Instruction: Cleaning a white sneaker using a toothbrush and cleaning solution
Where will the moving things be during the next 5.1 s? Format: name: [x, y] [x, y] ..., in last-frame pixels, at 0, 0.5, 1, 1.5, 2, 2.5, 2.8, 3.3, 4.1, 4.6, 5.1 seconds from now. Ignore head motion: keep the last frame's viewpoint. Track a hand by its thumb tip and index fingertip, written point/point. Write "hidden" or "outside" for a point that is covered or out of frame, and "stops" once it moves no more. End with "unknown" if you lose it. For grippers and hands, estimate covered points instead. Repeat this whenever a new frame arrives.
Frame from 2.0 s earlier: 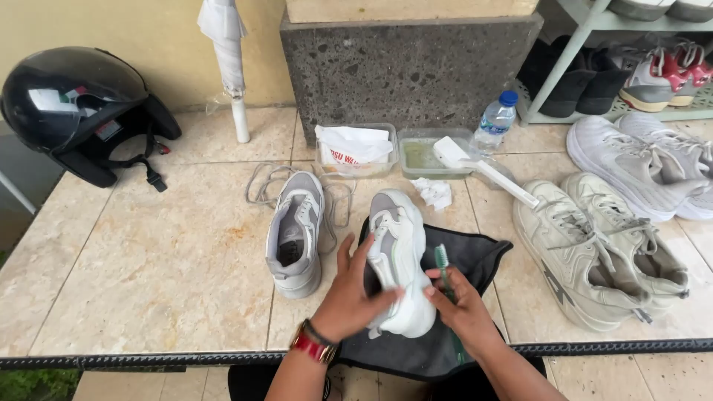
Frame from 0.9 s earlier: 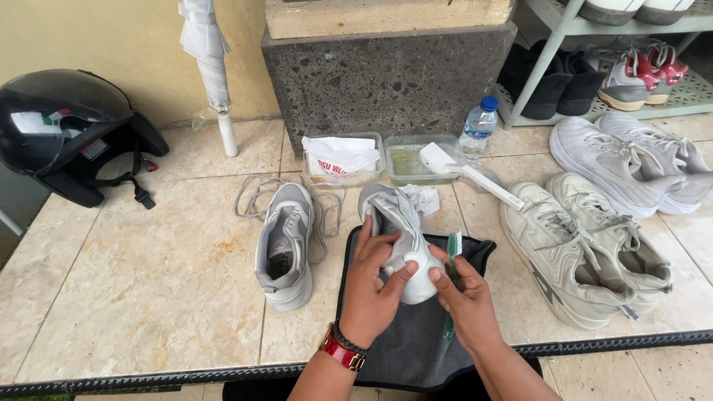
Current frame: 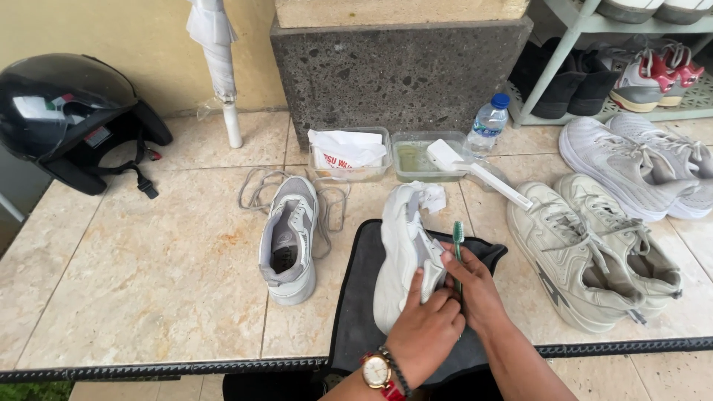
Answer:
white and grey sneaker: [405, 254] [418, 260] [423, 263] [419, 259] [405, 249] [406, 257] stops
green toothbrush: [459, 273] [471, 282] [477, 254] [467, 265] [456, 239] [436, 229] [433, 225] [428, 233] [427, 249] [423, 250] [427, 243]
left hand: [452, 320]/[454, 322] [452, 329]/[446, 336] [448, 340]/[430, 274] [429, 312]/[408, 261] [410, 302]/[389, 255] [419, 293]/[390, 262] [417, 295]/[392, 264] [422, 293]/[392, 252] [405, 277]/[394, 255] [405, 277]/[400, 248] [407, 277]/[401, 250]
right hand: [444, 255]/[438, 244] [457, 269]/[464, 261] [475, 251]/[466, 243] [466, 255]/[462, 255] [453, 234]/[449, 230] [443, 239]/[432, 217] [436, 230]/[427, 213] [434, 240]/[426, 220] [429, 257]/[424, 231] [426, 258]/[421, 232] [429, 244]/[424, 220]

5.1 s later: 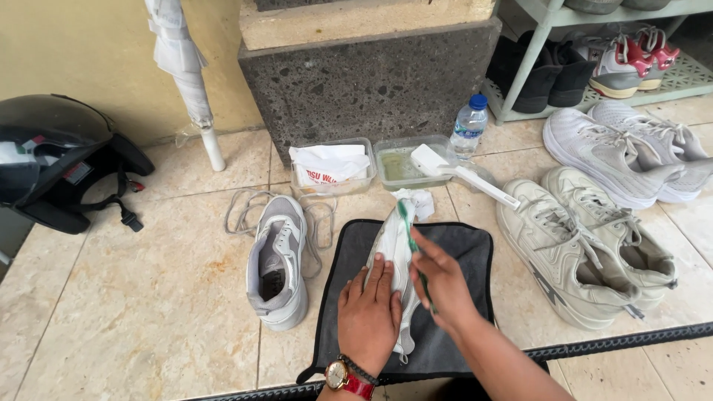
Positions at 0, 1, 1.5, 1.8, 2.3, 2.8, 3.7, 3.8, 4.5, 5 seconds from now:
green toothbrush: [417, 254] [417, 246] [418, 240] [414, 243] [413, 246] [418, 238] [407, 273] [412, 254] [410, 244] [411, 243]
right hand: [418, 255]/[412, 230] [420, 244]/[415, 221] [419, 239]/[415, 218] [415, 241]/[414, 220] [416, 244]/[417, 222] [419, 236]/[418, 216] [409, 282]/[405, 258] [415, 260]/[413, 236] [411, 243]/[403, 222] [415, 243]/[407, 222]

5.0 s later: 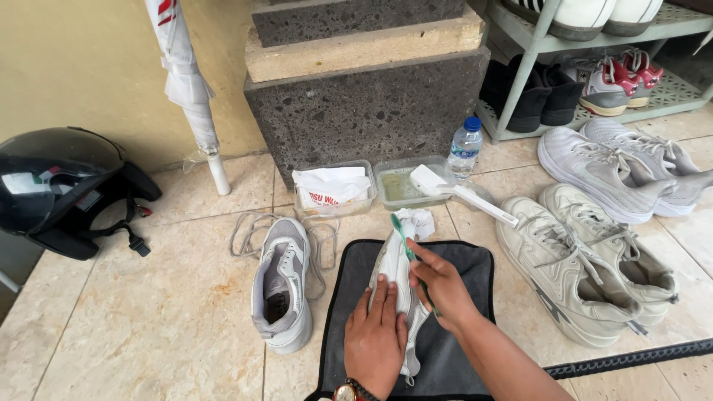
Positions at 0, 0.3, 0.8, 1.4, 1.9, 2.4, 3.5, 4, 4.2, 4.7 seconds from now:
green toothbrush: [412, 262] [423, 289] [431, 285] [418, 273] [415, 260] [414, 258] [418, 262] [425, 275] [425, 256] [420, 259]
right hand: [416, 262]/[407, 242] [427, 294]/[418, 270] [438, 298]/[433, 274] [422, 284]/[418, 261] [420, 273]/[415, 249] [419, 271]/[413, 248] [424, 273]/[418, 250] [431, 289]/[427, 265] [428, 267]/[426, 244] [426, 272]/[423, 249]

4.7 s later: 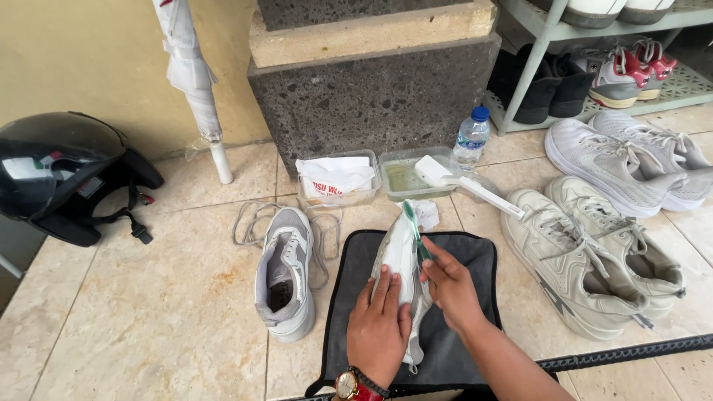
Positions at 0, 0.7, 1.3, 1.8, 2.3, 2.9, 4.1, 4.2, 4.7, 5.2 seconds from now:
green toothbrush: [422, 250] [424, 240] [417, 249] [430, 269] [432, 274] [429, 275] [433, 257] [432, 250] [431, 253] [429, 272]
right hand: [427, 262]/[425, 240] [429, 249]/[426, 228] [421, 260]/[415, 236] [435, 282]/[431, 258] [438, 287]/[433, 263] [434, 293]/[430, 268] [438, 269]/[434, 248] [435, 259]/[432, 239] [434, 263]/[431, 242] [433, 287]/[429, 265]

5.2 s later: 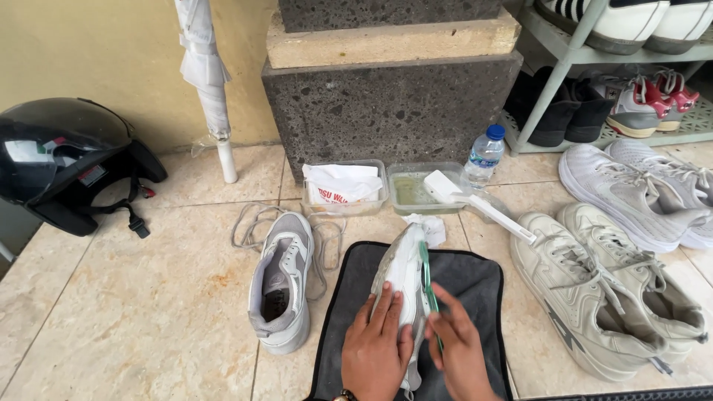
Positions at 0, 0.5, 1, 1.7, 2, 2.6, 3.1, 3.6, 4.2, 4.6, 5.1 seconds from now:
green toothbrush: [430, 294] [426, 318] [430, 320] [432, 298] [435, 308] [438, 298] [434, 297] stops
right hand: [433, 311]/[430, 287] [426, 334]/[424, 310] [430, 336]/[430, 311] [434, 316]/[433, 289] [438, 332]/[437, 302] [440, 320]/[441, 291] [439, 318]/[438, 298] stops

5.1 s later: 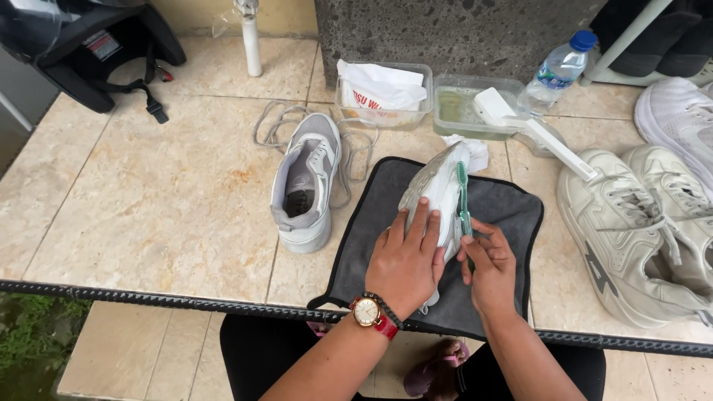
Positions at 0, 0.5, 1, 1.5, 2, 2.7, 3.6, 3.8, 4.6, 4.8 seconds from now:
green toothbrush: [465, 215] [464, 216] [486, 206] [457, 232] [461, 232] [460, 200] [455, 236] [458, 214] [455, 213] [456, 241]
left hand: [442, 246]/[435, 212] [441, 246]/[435, 213] [440, 250]/[431, 217] [447, 252]/[419, 218] stops
right hand: [467, 238]/[467, 221] [465, 239]/[467, 220] [495, 226]/[491, 200] [464, 250]/[460, 225] [470, 251]/[468, 227] [467, 220]/[468, 195] [465, 258]/[462, 232] [464, 232]/[463, 209] [466, 231]/[462, 208] [467, 260]/[459, 236]

